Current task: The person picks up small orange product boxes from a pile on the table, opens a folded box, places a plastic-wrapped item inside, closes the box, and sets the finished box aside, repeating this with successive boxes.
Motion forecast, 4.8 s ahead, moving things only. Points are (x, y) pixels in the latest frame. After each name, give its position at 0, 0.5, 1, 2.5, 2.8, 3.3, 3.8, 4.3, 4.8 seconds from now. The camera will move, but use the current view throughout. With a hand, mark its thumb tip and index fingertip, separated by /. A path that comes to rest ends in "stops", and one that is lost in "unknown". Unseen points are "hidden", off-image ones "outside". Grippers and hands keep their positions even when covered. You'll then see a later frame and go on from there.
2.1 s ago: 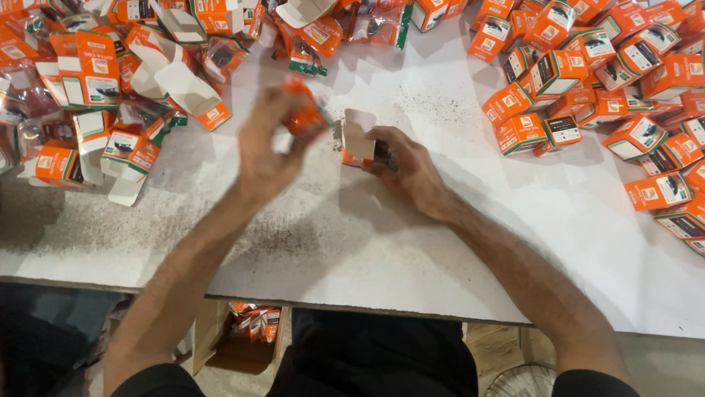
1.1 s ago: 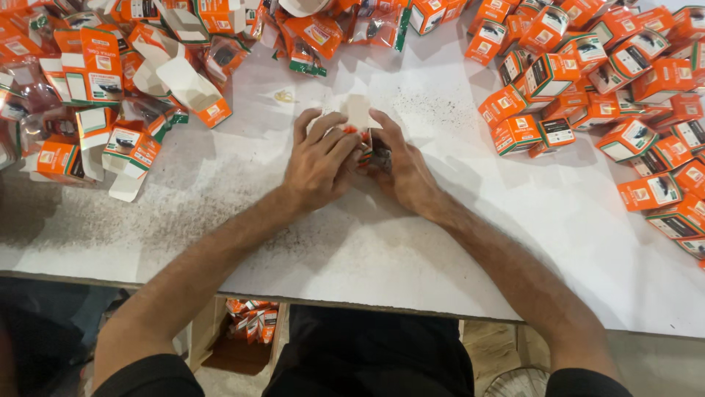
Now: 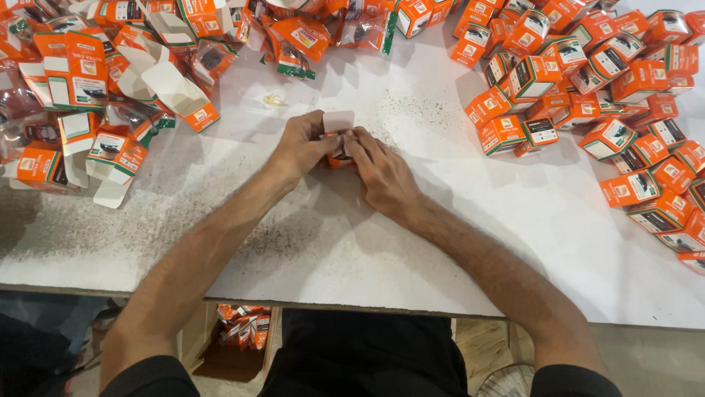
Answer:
orange product box: (339, 147) (348, 145) (348, 150) (442, 58) stops
orange product box: hidden hidden hidden (333, 21) (380, 116) (377, 127) (372, 148) (359, 145) (352, 140)
plastic-wrapped item: hidden hidden hidden (338, 132) (338, 132) (334, 148) (357, 135) (352, 140) (347, 143)
left hand: (338, 138)/(342, 128) (343, 155)/(344, 139) (332, 168)/(350, 149) (343, 45)/(349, 37) (356, 119)/(364, 91) (319, 170)/(340, 139) (351, 150)/(360, 124) (351, 135)/(340, 114) (342, 136)/(344, 132)
right hand: (366, 169)/(348, 133) (355, 166)/(359, 134) (360, 164)/(350, 137) (354, 152)/(386, 91) (369, 145)/(392, 97) (364, 150)/(375, 113) (355, 164)/(357, 133) stops

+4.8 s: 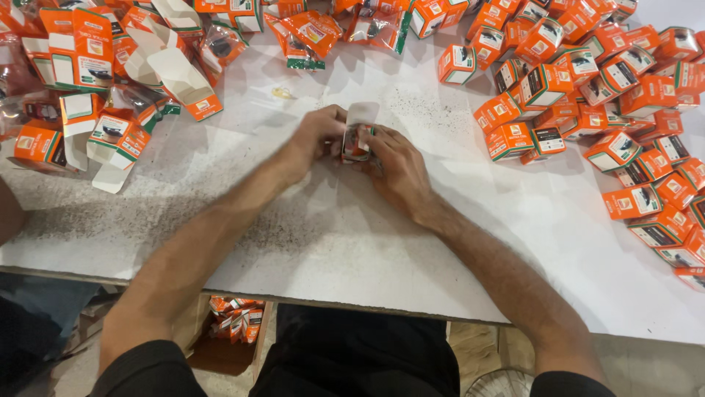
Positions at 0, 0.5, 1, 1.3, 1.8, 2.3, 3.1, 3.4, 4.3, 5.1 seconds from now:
orange product box: (358, 138) (364, 145) (365, 153) (422, 84) (489, 81) stops
orange product box: (187, 86) (187, 86) (187, 86) (183, 79) (359, 125) (359, 127) (359, 120) (358, 131) stops
plastic-wrapped item: (308, 34) (308, 34) (308, 34) (308, 34) (320, 29) (310, 11) (354, 115) (357, 125) hidden hidden
left hand: (348, 133)/(350, 130) (356, 155)/(365, 132) (358, 167)/(366, 150) (251, 124)/(242, 94) (333, 27)/(335, 1) (328, 18)/outside (358, 131)/(365, 114) (360, 123)/(359, 111) (355, 125)/(360, 110) (351, 153)/(359, 141)
right hand: (359, 167)/(360, 130) (363, 163)/(378, 135) (367, 164)/(371, 144) (399, 114)/(430, 79) (370, 147)/(381, 103) (371, 150)/(374, 111) (365, 153)/(373, 108) (362, 154)/(373, 109) (369, 159)/(368, 130) (369, 155)/(371, 140)

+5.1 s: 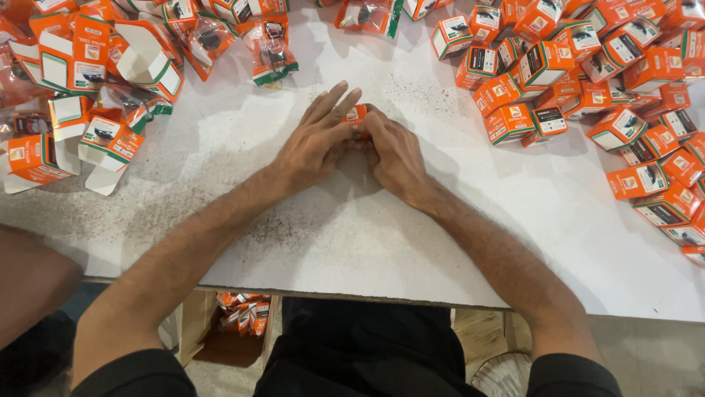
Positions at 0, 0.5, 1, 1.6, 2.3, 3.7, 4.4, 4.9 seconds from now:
orange product box: (356, 119) (491, 33) stops
orange product box: hidden hidden hidden (359, 119) (375, 138) (352, 132) (362, 135) (397, 90)
plastic-wrapped item: (270, 50) (270, 50) (274, 61) (278, 72) (357, 126) (352, 129) hidden hidden
right hand: (366, 144)/(367, 129) (398, 108)/(434, 65) (384, 115)/(402, 76) (354, 149)/(363, 111) (361, 157)/(362, 120) (357, 154)/(359, 127) (359, 153)/(374, 122) (388, 114)/(404, 82)

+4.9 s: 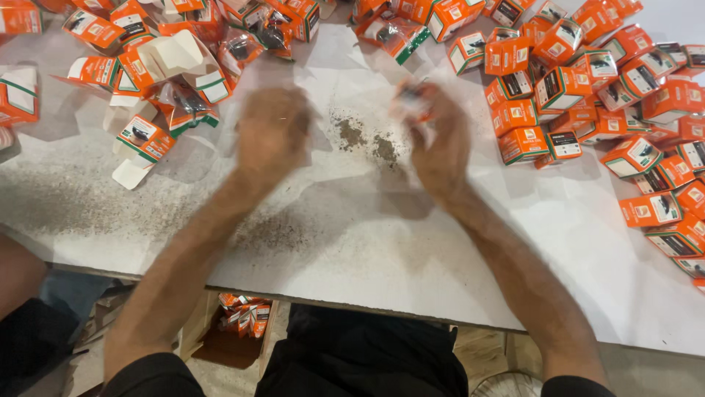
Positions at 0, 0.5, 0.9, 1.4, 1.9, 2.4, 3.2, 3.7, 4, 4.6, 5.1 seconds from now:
orange product box: (414, 105) (468, 88) stops
orange product box: hidden hidden (371, 141) (401, 156) (378, 150) (372, 151) (382, 156) (498, 52) hidden hidden hidden
plastic-wrapped item: (275, 126) (275, 126) (277, 114) (389, 150) (380, 149) hidden hidden hidden hidden hidden hidden
plastic-wrapped item: (431, 103) (431, 103) (431, 103) (431, 103) (431, 103) (431, 103) (431, 103) (431, 103) (431, 103) (437, 105) (353, 119)
orange product box: hidden (246, 123) (208, 165) stops
left hand: (305, 118)/(305, 105) (331, 124)/(337, 109) (289, 136)/(289, 107) (374, 162)/(385, 145) (373, 137)/(360, 117) (362, 141)/(367, 135) (373, 169)/(377, 156) (294, 65)/(288, 27) unknown
right hand: (403, 128)/(422, 98) (355, 173)/(378, 110) (367, 163)/(381, 125) (383, 170)/(384, 137) (379, 171)/(391, 134) (377, 174)/(380, 145) (382, 171)/(387, 146) (435, 112)/(486, 73) (396, 135)/(428, 93) (393, 177)/(400, 137) (381, 171)/(397, 136)

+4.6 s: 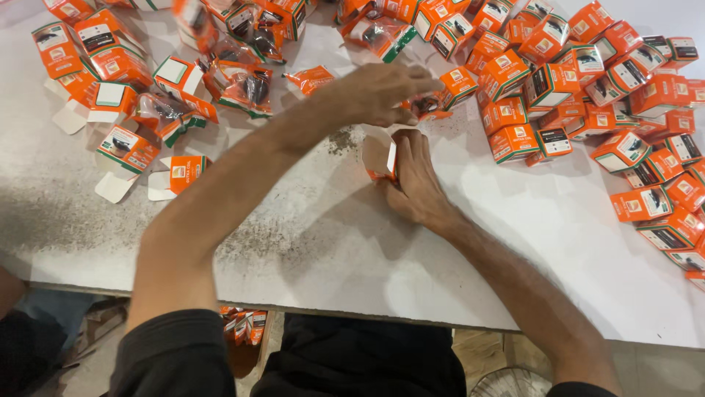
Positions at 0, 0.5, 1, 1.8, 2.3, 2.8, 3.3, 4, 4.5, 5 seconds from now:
orange product box: (386, 158) (380, 151) (373, 146) (362, 159) (357, 151) (362, 156) (368, 160) hidden hidden hidden
plastic-wrapped item: (424, 105) (339, 122) (364, 149) (360, 152) (356, 150) hidden hidden hidden hidden hidden
orange product box: (180, 79) (180, 79) (180, 79) (180, 79) (180, 79) (180, 79) (180, 79) (178, 51) (382, 138) (380, 147)
plastic-wrapped item: (312, 81) (312, 81) (312, 81) (312, 81) (312, 81) (312, 81) (312, 81) (312, 81) (305, 87) (300, 92)
left hand: (408, 117)/(433, 89) (344, 131)/(347, 103) (360, 158)/(351, 139) (350, 149)/(347, 122) (345, 153)/(343, 141) (356, 163)/(366, 139) (356, 174)/(360, 162) (193, 76)/(178, 30) (341, 102)/(327, 56) (310, 104)/(301, 83)
right hand: (383, 179)/(389, 139) (371, 174)/(386, 137) (365, 178)/(370, 140) (364, 178)/(375, 138) (368, 179)/(364, 149) (365, 175)/(380, 146) (371, 174)/(373, 147) (371, 149)/(389, 110) (370, 149)/(389, 111) (368, 171)/(372, 138)

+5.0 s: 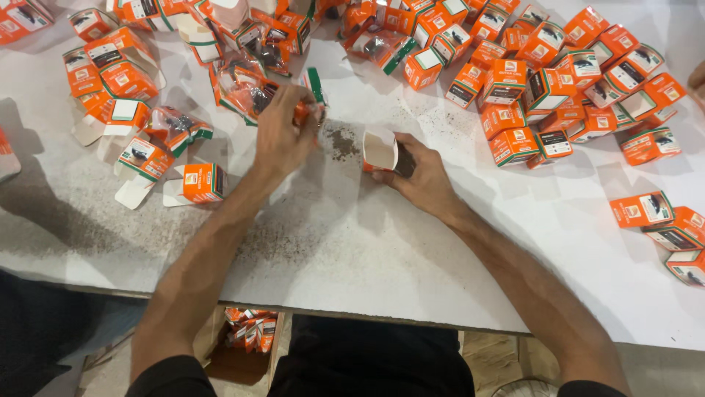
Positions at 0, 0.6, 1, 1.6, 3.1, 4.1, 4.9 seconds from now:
orange product box: (383, 152) (373, 149) (370, 151) (358, 153) hidden hidden hidden
plastic-wrapped item: (307, 101) (367, 150) (369, 150) hidden hidden hidden hidden
orange product box: (202, 183) (202, 183) (202, 183) (202, 183) (202, 183) (363, 154) (362, 158)
plastic-wrapped item: hidden (254, 96) (254, 96) (254, 96) (254, 96) (321, 138) (358, 151)
left hand: (318, 114)/(310, 94) (371, 165)/(366, 142) (365, 145)/(363, 133) (359, 148)/(354, 138) (252, 176)/(219, 150) (329, 152)/(321, 130) (353, 145)/(344, 122)
right hand: (375, 177)/(378, 145) (364, 173)/(368, 142) (366, 172)/(370, 135) (368, 180)/(367, 137) (389, 138)/(426, 94) (362, 179)/(366, 145) (362, 179)/(369, 142)

